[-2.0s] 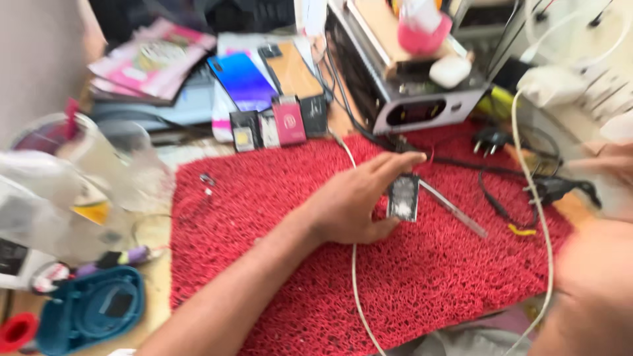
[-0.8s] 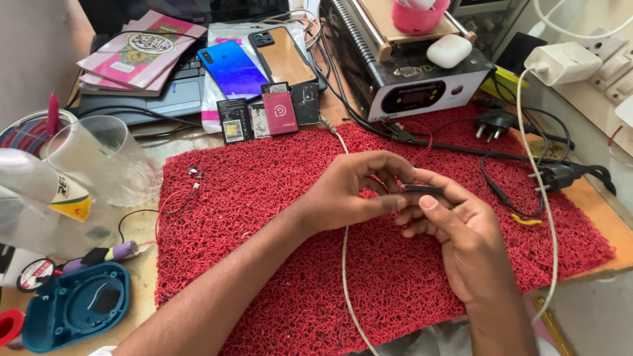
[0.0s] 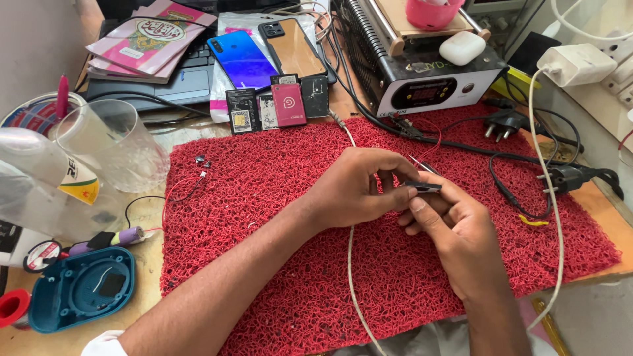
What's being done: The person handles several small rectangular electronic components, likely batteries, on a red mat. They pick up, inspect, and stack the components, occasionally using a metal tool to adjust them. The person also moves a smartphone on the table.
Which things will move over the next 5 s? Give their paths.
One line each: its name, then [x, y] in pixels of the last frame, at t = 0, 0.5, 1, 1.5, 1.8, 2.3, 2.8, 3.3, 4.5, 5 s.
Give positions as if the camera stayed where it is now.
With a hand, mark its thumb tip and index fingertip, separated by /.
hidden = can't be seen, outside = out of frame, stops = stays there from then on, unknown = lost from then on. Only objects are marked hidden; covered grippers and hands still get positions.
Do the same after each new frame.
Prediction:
worn black and white phone battery: [422, 186] [406, 171] [410, 180] [418, 182] [418, 180] [417, 190] [414, 198] [409, 203] [411, 207] [413, 207]
left hand: [411, 195]/[417, 177] [395, 150]/[400, 140] [399, 152]/[406, 159] [402, 154]/[411, 171] [403, 157]/[407, 178] [406, 170]/[410, 154] [404, 177]/[409, 163] [403, 176]/[398, 165] [401, 185]/[401, 174] [394, 185]/[388, 172]
right hand: [414, 202]/[409, 176] [414, 203]/[409, 180] [419, 197]/[421, 169] [423, 194]/[419, 175] [424, 192]/[418, 185] [429, 188]/[420, 203] [423, 193]/[418, 209] [417, 194]/[418, 218] [423, 194]/[416, 209] [425, 193]/[416, 205]

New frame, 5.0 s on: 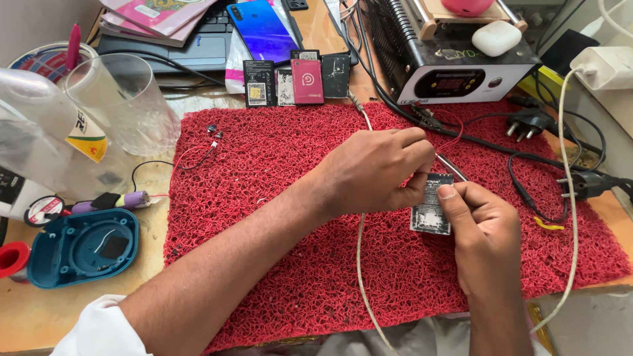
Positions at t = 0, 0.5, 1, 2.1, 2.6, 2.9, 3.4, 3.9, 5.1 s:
worn black and white phone battery: [432, 204] [444, 199] [434, 198] [423, 162] [388, 120] [248, 32] [255, 58] [260, 77] [312, 85]
bunch of flat phone batteries: [297, 81] [297, 81] [297, 81] [297, 81] [297, 81] [297, 81] [297, 81] [297, 81] [312, 75]
left hand: [415, 180]/[411, 165] [426, 173]/[427, 158] [426, 169]/[437, 156] [436, 164]/[434, 120] [389, 122]/[387, 70] [261, 28]/outside [261, 71]/[271, 56] [263, 90]/[232, 50] [320, 92]/[298, 67]
right hand: [446, 191]/[434, 203] [459, 183]/[445, 192] [449, 184]/[433, 195] [433, 198]/[436, 172] [430, 200]/[428, 177] [429, 201]/[423, 183] [431, 201]/[424, 185] [422, 200]/[417, 187] [418, 201]/[414, 190]

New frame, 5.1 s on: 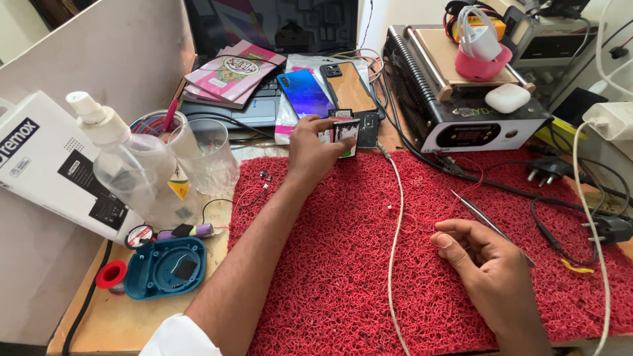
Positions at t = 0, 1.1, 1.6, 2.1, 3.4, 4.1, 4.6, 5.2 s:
worn black and white phone battery: [345, 137] [354, 141] [373, 142] [379, 139] [469, 224] hidden hidden hidden
bunch of flat phone batteries: [346, 132] [355, 135] [364, 139] [377, 132] [478, 208] [476, 204] [481, 217] [489, 220]
left hand: [352, 143]/[333, 123] [362, 151]/[357, 124] [377, 157]/[365, 132] [388, 154]/[363, 129] [483, 245]/[496, 187] [475, 238]/[480, 172] [474, 258]/[492, 188] [469, 258]/[488, 186]
right hand: [441, 237]/[438, 227] [440, 238]/[437, 225] [438, 239]/[436, 227] [431, 242]/[431, 233] [484, 238]/[516, 201] [479, 239]/[503, 213] [499, 232]/[506, 205] [510, 234]/[538, 212]

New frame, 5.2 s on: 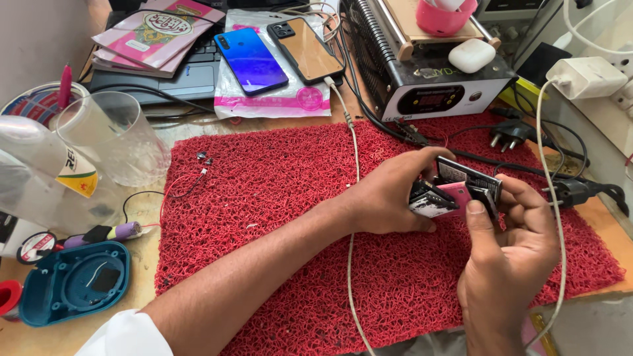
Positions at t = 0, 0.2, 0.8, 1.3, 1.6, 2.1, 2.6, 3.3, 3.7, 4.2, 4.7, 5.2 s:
bunch of flat phone batteries: [452, 191] [450, 192] [443, 188] [455, 177] [454, 195] [442, 189] [444, 191] [436, 185] [433, 180] [436, 185] [433, 188] [442, 187]
left hand: [432, 231]/[450, 154] [432, 231]/[440, 174] [429, 217]/[436, 163] [453, 207]/[451, 157] [441, 216]/[451, 164] [429, 215]/[437, 171] [425, 211]/[441, 169] [431, 209]/[446, 154] [429, 205]/[442, 143] [455, 218]/[448, 133] [430, 213]/[451, 145] [441, 212]/[458, 132]
right hand: [472, 204]/[500, 179] [471, 201]/[490, 177] [456, 200]/[477, 177] [465, 203]/[476, 165] [455, 215]/[478, 166] [448, 204]/[471, 166] [460, 198]/[471, 181] [452, 211]/[474, 163] [427, 226]/[453, 157] [415, 213]/[451, 158] [409, 226]/[439, 159] [416, 212]/[450, 160]

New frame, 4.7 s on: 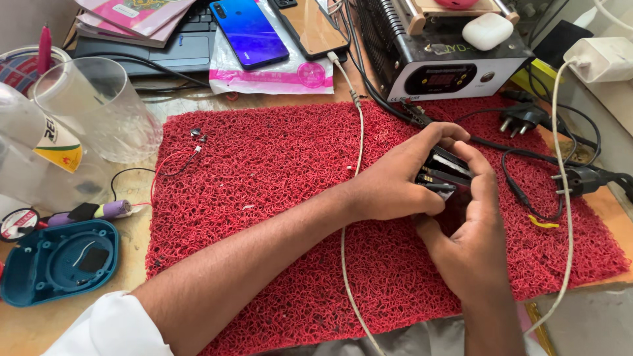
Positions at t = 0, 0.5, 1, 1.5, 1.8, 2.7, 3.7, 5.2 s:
bunch of flat phone batteries: [443, 175] [454, 174] [447, 172] [451, 179] [449, 172] [441, 179] [435, 186] [444, 179]
left hand: [438, 201]/[464, 129] [452, 201]/[474, 115] [449, 201]/[460, 113] [451, 210]/[473, 102] [454, 208]/[453, 98] [442, 204]/[473, 130] [404, 145]/[423, 140] [455, 220]/[466, 107]
right hand: [416, 214]/[453, 143] [424, 200]/[465, 145] [421, 217]/[470, 138] [423, 220]/[479, 136] [429, 213]/[501, 136] [410, 223]/[465, 139] [405, 210]/[449, 145] [419, 217]/[462, 143]

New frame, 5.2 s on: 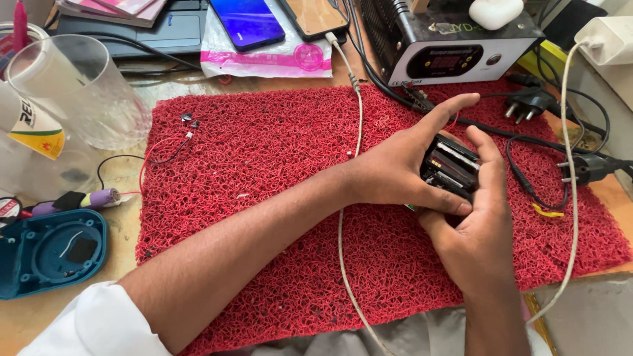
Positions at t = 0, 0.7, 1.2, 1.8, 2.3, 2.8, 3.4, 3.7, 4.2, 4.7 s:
left hand: [461, 211]/[476, 92] [467, 210]/[479, 134] [466, 207]/[474, 139] stops
right hand: [423, 208]/[471, 131] [425, 209]/[463, 132] [424, 209]/[460, 133] stops

